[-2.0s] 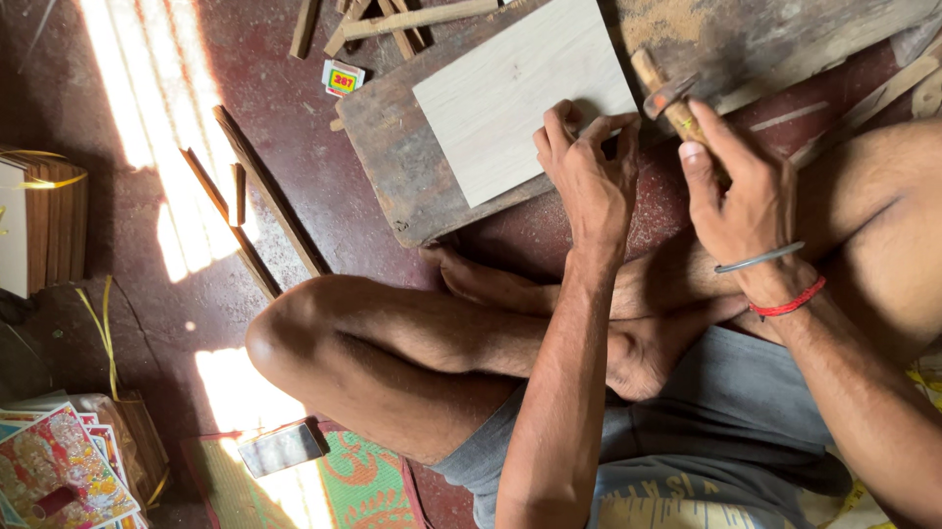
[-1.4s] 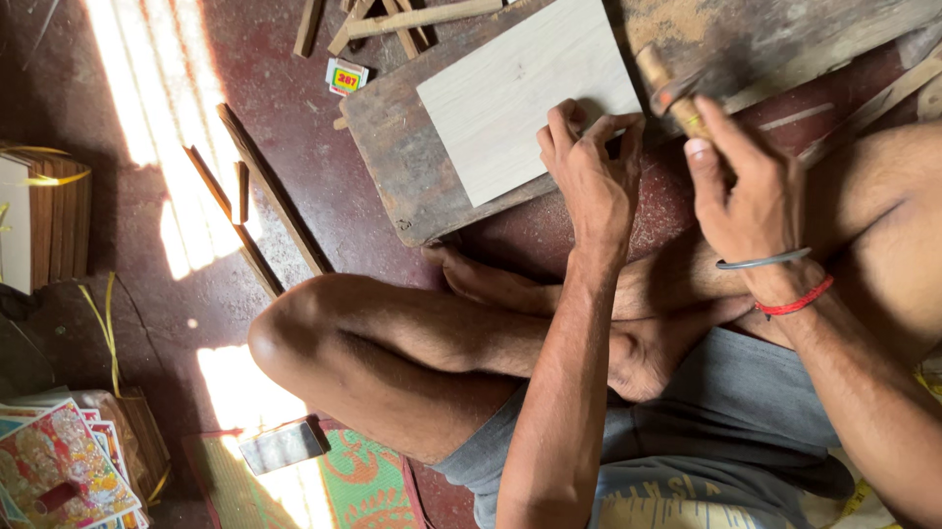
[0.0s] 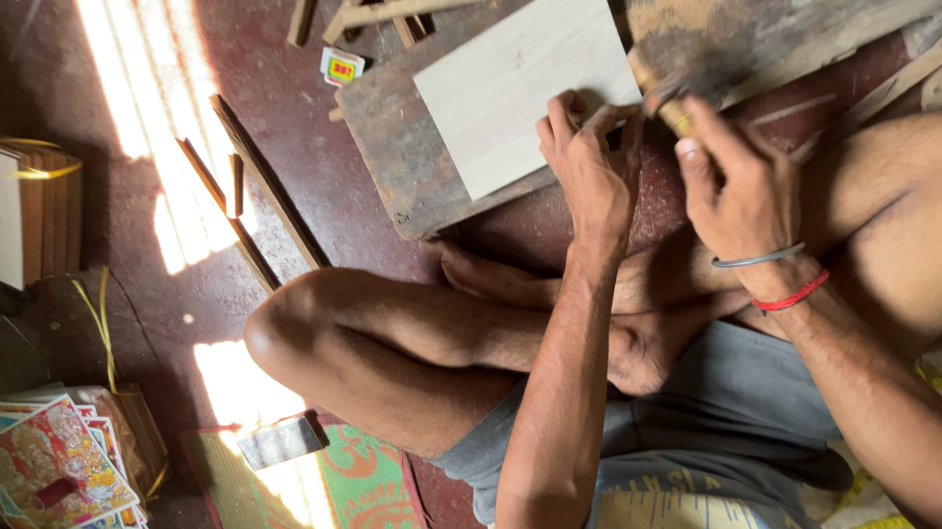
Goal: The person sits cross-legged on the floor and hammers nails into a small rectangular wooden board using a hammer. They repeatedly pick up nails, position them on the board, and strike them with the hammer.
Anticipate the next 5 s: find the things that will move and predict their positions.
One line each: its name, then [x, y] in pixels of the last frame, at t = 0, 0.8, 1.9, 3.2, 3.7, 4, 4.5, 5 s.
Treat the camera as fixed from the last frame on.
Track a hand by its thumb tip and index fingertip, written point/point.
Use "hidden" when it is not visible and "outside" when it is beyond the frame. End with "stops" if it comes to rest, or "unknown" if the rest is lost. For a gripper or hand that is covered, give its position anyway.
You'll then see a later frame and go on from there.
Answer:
wooden-handled hammer: [679, 118] [702, 108] [672, 114] [691, 100] [672, 114] [680, 101] [684, 102] [692, 110]
left hand: [638, 129]/[632, 110] [635, 124]/[624, 108] [590, 169]/[602, 118] [592, 170]/[603, 120] [591, 168]/[601, 120] [591, 168]/[602, 120] [589, 167]/[601, 122] [604, 164]/[613, 114]
right hand: [696, 139]/[700, 95] [708, 135]/[719, 94] [668, 133]/[704, 62] [674, 129]/[701, 72] [665, 139]/[688, 70] [671, 134]/[693, 62] [678, 138]/[704, 71] [687, 128]/[714, 50]

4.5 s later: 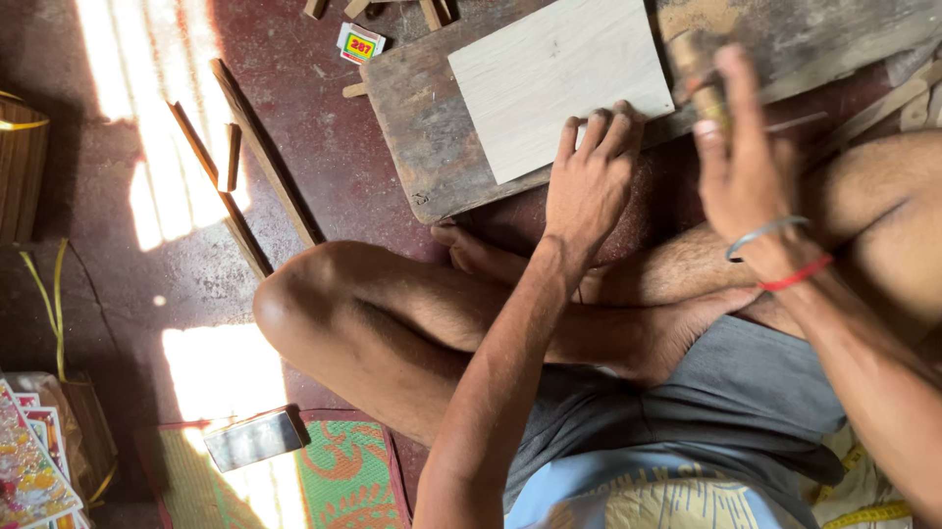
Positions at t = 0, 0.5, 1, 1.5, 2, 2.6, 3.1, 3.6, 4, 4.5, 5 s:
wooden-handled hammer: [711, 103] [723, 114] [727, 106] [753, 73] [698, 136] [732, 92] [731, 47] stops
pale rectangular wooden board: [559, 81] [559, 81] [559, 81] [559, 81] [559, 81] [559, 81] [565, 79] [586, 68] stops
left hand: [612, 161]/[630, 116] [627, 158]/[643, 109] [621, 155]/[639, 108] [624, 155]/[640, 109] [629, 147]/[645, 106] [627, 143]/[642, 106] [631, 127]/[645, 100] [603, 28]/outside [611, 21]/outside [604, 32]/outside [607, 28]/outside
right hand: [712, 135]/[742, 71] [727, 123]/[765, 48] [725, 125]/[740, 52] [727, 86]/outside [709, 135]/[716, 62] [715, 106]/[746, 30] [736, 67]/outside [692, 106]/[703, 87] [688, 105]/[696, 95] [681, 112]/[695, 82] [665, 116]/[690, 84]

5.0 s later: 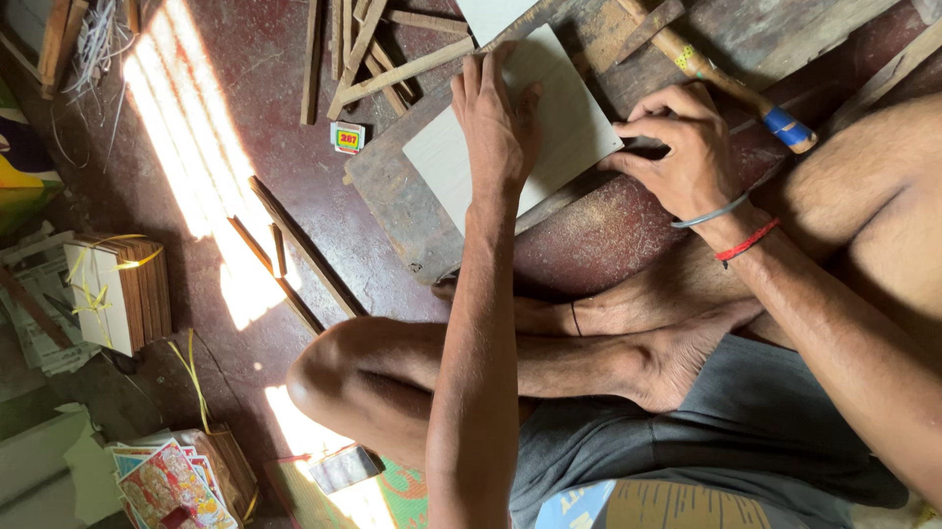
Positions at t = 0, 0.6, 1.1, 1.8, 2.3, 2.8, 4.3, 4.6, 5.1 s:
pale rectangular wooden board: [518, 135] [520, 141] [527, 150] [519, 153] [508, 161] [501, 161] [529, 169] [521, 156] [521, 156]
left hand: [537, 91]/[510, 50] [538, 104]/[515, 51] [535, 132]/[514, 63] [490, 258]/[462, 232] [471, 256]/[457, 245] [469, 255]/[459, 246] [495, 279]/[478, 257] [505, 307]/[497, 288] [560, 440]/[569, 412]
right hand: [605, 165]/[619, 132] [609, 170]/[626, 139] [634, 173]/[630, 150] [628, 159]/[621, 134] outside outside [607, 220]/[609, 211] [592, 306]/[577, 292] [598, 385]/[579, 342]

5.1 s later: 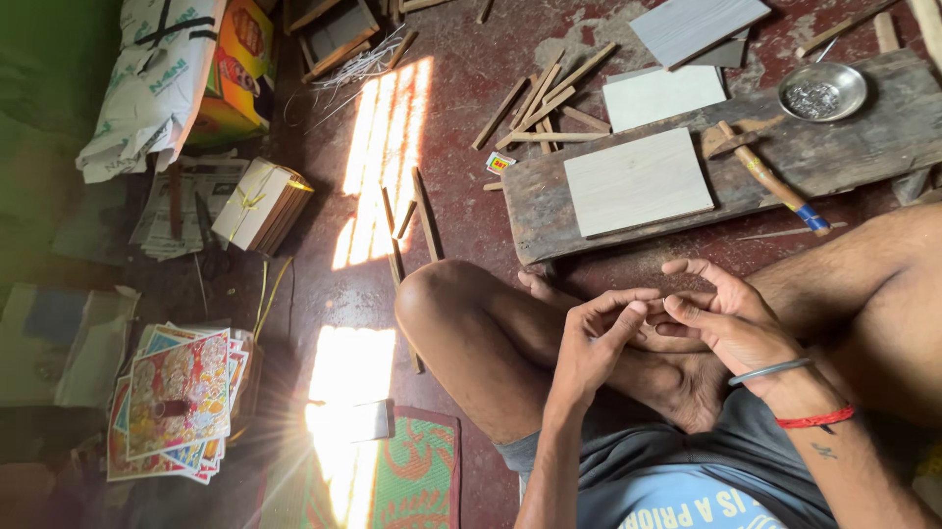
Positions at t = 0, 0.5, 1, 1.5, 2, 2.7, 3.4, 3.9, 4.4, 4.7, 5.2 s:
left hand: [645, 307]/[656, 293] [624, 306]/[625, 297] [571, 234]/[570, 228] [568, 219]/[565, 214] [578, 229]/[574, 226] [580, 221]/[578, 218] [587, 215]/[584, 200] [597, 216]/[590, 209] [598, 218]/[586, 210] [598, 216]/[588, 209] [588, 214]/[582, 211]
right hand: [674, 302]/[665, 275] [647, 308]/[641, 276] [609, 222]/[601, 211] [610, 218]/[598, 206] [614, 217]/[603, 208] [617, 215]/[609, 210] [618, 216]/[604, 212] [610, 216]/[602, 208] [614, 215]/[592, 207] [613, 214]/[592, 208] [606, 215]/[599, 192]

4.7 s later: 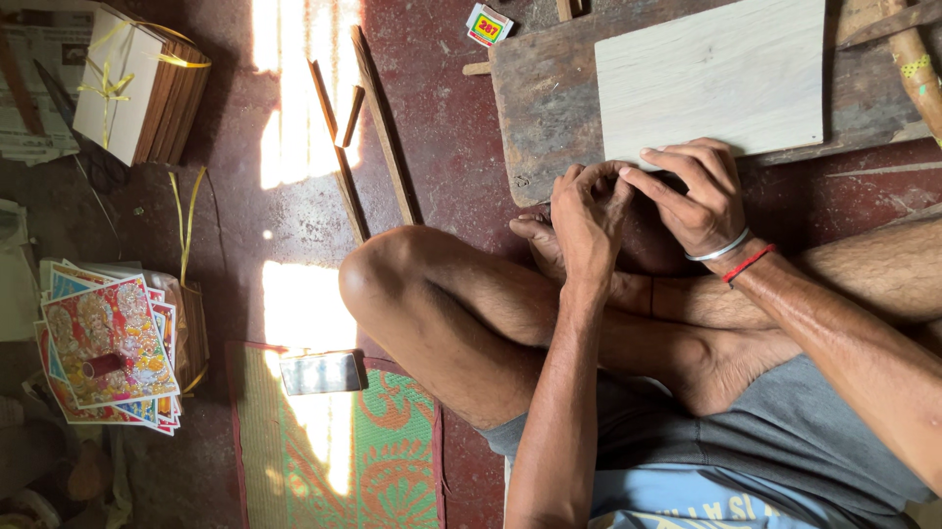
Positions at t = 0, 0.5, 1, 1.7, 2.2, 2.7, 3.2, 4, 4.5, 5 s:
wooden-handled hammer: [916, 72] [916, 72] [916, 72] [916, 72] [916, 72] [916, 72] [916, 72] outside [670, 174] [674, 170]
right hand: [652, 174]/[625, 171] [642, 175]/[638, 149] [642, 177]/[646, 142] [653, 177]/[622, 175] [653, 177]/[624, 174] [653, 176]/[625, 173] [652, 180]/[624, 168] [934, 67]/outside [665, 185]/[699, 120] [667, 193]/[678, 140]

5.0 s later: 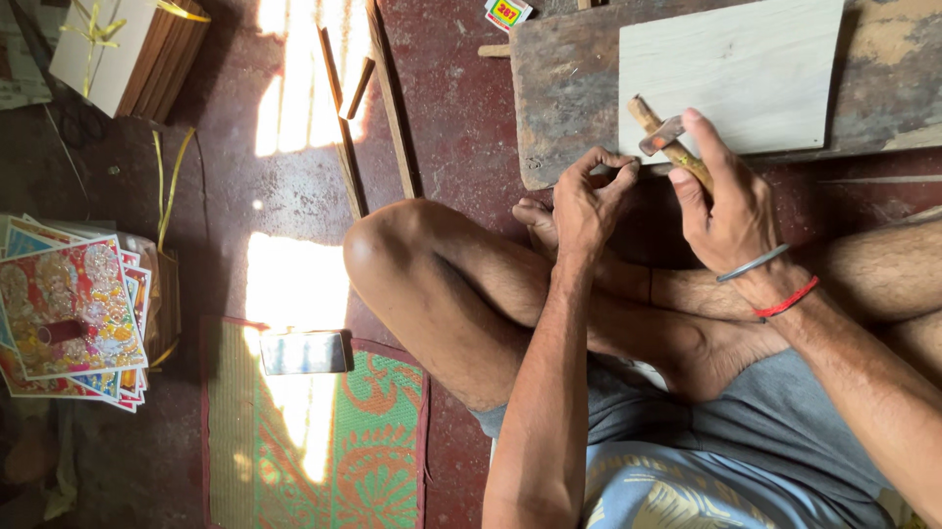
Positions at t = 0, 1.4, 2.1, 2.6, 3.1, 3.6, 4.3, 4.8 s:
wooden-handled hammer: [683, 157] [686, 147] [688, 149] [670, 164] [814, 157] [882, 128] [914, 79] [682, 170]
left hand: [632, 166]/[623, 170] [635, 165]/[626, 168] [632, 167]/[625, 170] [637, 165]/[631, 166] [610, 171]/[608, 153] [625, 151]/[619, 154] [627, 154]/[626, 157] [630, 155]/[629, 160]
right hand: [674, 180]/[691, 127] [677, 171]/[687, 116] [674, 171]/[686, 121] [674, 174]/[678, 118] [815, 180]/[877, 121] [838, 154]/[937, 98] [877, 108]/outside [677, 176]/[697, 118]

